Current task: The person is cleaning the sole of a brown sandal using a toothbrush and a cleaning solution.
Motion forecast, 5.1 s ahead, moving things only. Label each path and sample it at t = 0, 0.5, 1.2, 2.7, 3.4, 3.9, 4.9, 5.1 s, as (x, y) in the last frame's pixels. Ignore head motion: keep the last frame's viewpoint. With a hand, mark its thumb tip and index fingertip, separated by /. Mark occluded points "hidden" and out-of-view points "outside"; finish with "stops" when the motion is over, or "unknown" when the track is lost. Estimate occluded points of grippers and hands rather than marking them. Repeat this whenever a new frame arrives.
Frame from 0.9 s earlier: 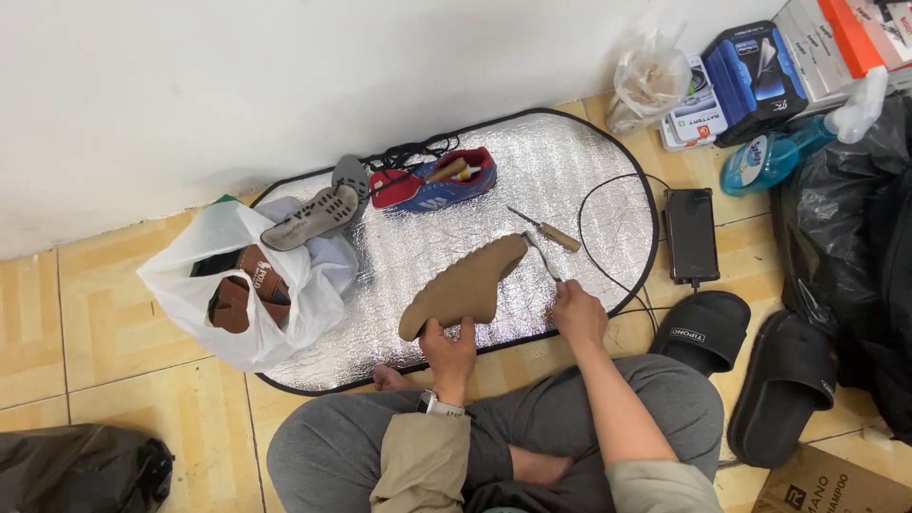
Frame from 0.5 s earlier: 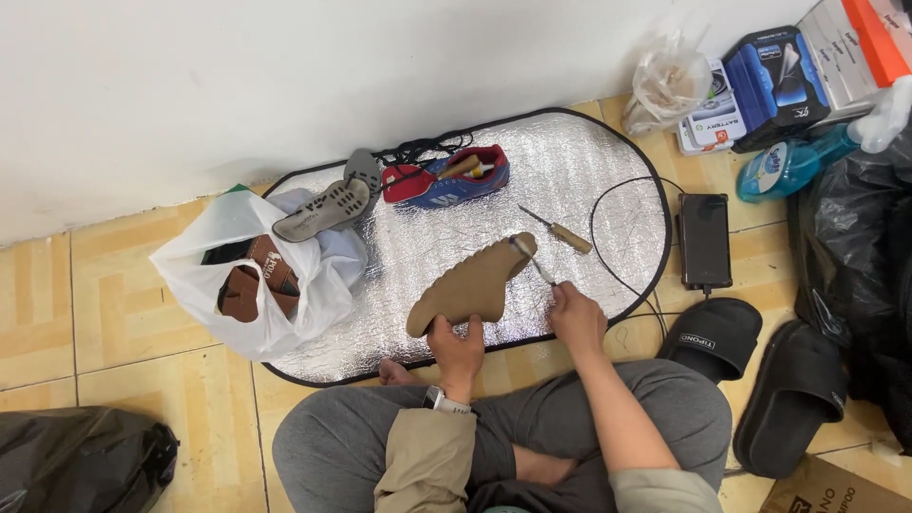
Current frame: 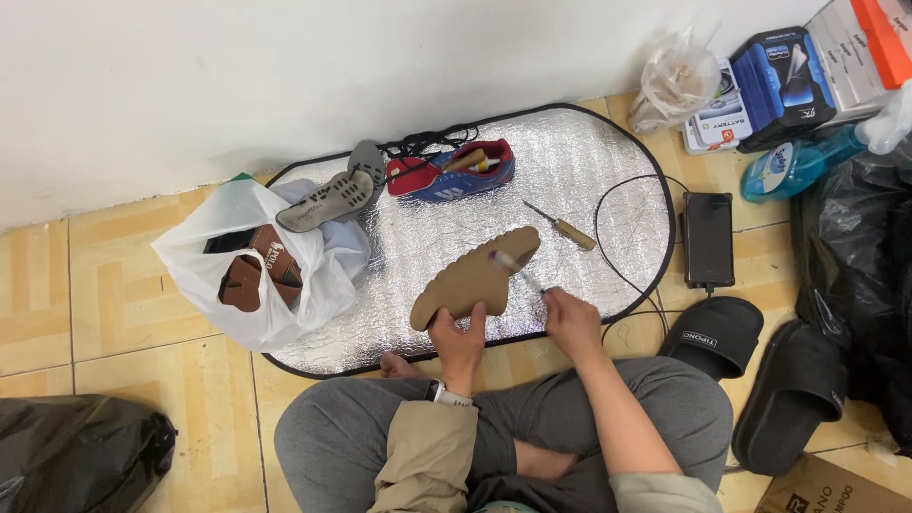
brown slide sandal: (475, 279) (484, 310) (458, 328) (458, 346) (448, 352) (429, 352) (472, 298) (469, 290)
white and purple toothbrush: (523, 276) (514, 309) (466, 374) (584, 280) (521, 347) (579, 277) (610, 311) (516, 411)
left hand: (482, 303)/(469, 317) (495, 322)/(475, 347) (489, 356)/(468, 373) (460, 392)/(446, 406) (450, 404)/(435, 400) (434, 402)/(411, 396) (388, 353)/(407, 336) (426, 346)/(443, 329)
right hand: (550, 296)/(550, 303) (549, 329)/(545, 332) (526, 386)/(524, 378) (601, 326)/(599, 321) (561, 372)/(551, 364) (599, 331)/(595, 323) (619, 357)/(609, 348) (576, 401)/(576, 396)

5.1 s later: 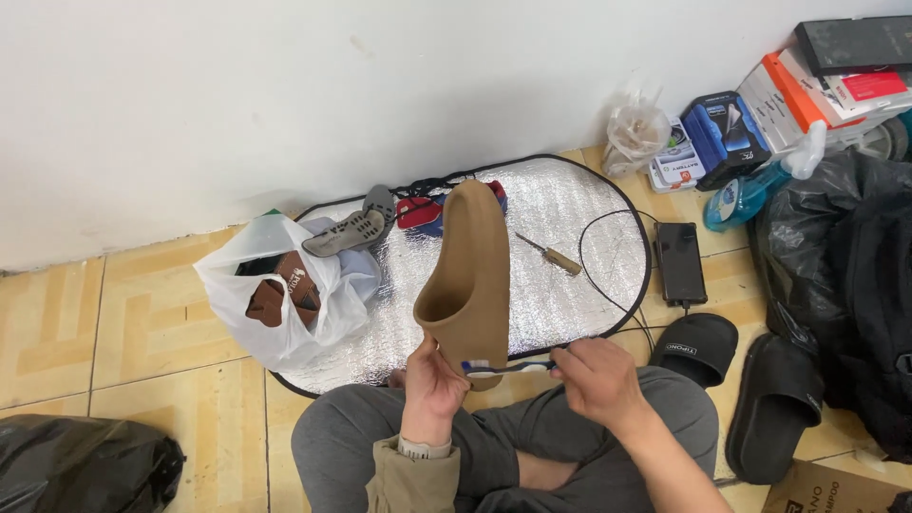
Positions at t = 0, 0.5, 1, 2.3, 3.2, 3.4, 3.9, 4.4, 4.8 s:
brown slide sandal: (469, 284) (490, 297) (503, 300) (481, 301) (492, 305) (501, 305) (505, 307) (487, 300) (474, 311)
white and purple toothbrush: (512, 368) (557, 310) (551, 305) (602, 252) (569, 313) (571, 316) (524, 368) (544, 305) (551, 315)
left hand: (432, 332)/(447, 319) (445, 338)/(468, 329) (450, 339)/(471, 330) (426, 345)/(444, 336) (430, 344)/(450, 334) (436, 342)/(457, 334) (443, 340)/(460, 332) (439, 335)/(452, 326) (437, 346)/(449, 342)
right hand: (561, 356)/(560, 350) (615, 313)/(607, 319) (620, 306)/(613, 315) (615, 304)/(607, 300) (593, 347)/(583, 342) (597, 337)/(592, 328) (580, 362)/(572, 348) (563, 332)/(564, 328) (565, 352)/(563, 349)

